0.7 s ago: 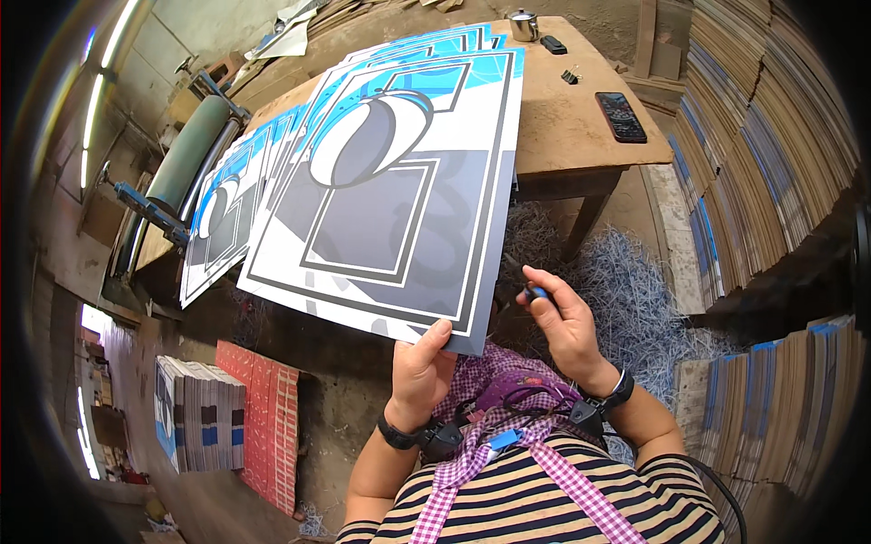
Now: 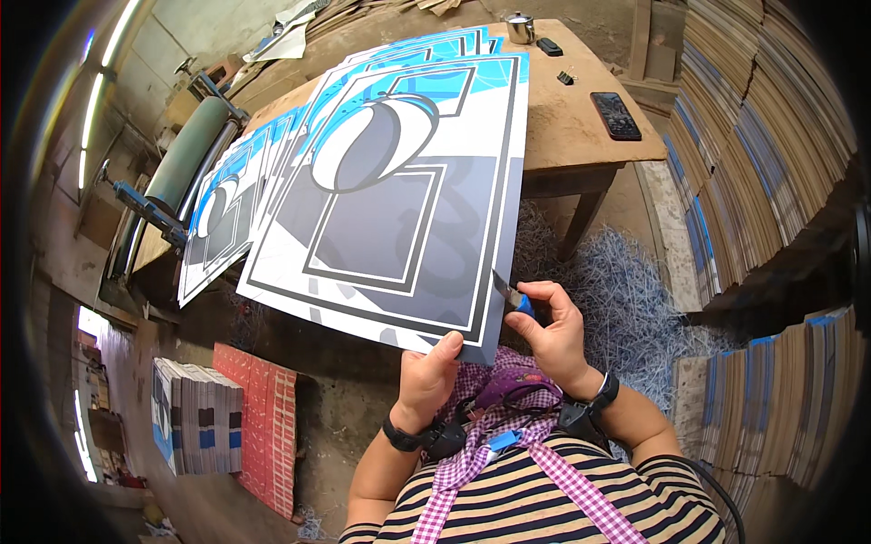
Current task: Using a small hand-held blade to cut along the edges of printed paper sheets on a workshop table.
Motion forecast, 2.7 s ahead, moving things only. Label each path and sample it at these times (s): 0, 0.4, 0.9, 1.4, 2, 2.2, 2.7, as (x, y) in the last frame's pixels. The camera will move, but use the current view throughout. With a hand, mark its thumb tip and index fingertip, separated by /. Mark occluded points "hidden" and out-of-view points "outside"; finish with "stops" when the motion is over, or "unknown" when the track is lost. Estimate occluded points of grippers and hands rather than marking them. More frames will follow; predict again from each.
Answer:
basketball backboard printed sheet: (392, 193) (398, 205) (397, 226) (390, 230) (390, 174) (394, 170) (407, 166)
small blade with blue-taped handle: (517, 301) (533, 259) (586, 187) (626, 181) (595, 243) (584, 265) (557, 223)
left hand: (456, 335)/(455, 305) (432, 375)/(431, 329) (379, 431)/(383, 379) (336, 439)/(338, 382) (238, 328)/(259, 295) (314, 296)/(355, 275) (471, 265)/(487, 251)
right hand: (508, 316)/(521, 289) (521, 267)/(531, 248) (578, 190)/(587, 184) (630, 154)/(622, 160) (569, 249)/(569, 225) (571, 274)/(556, 247) (558, 222)/(549, 237)

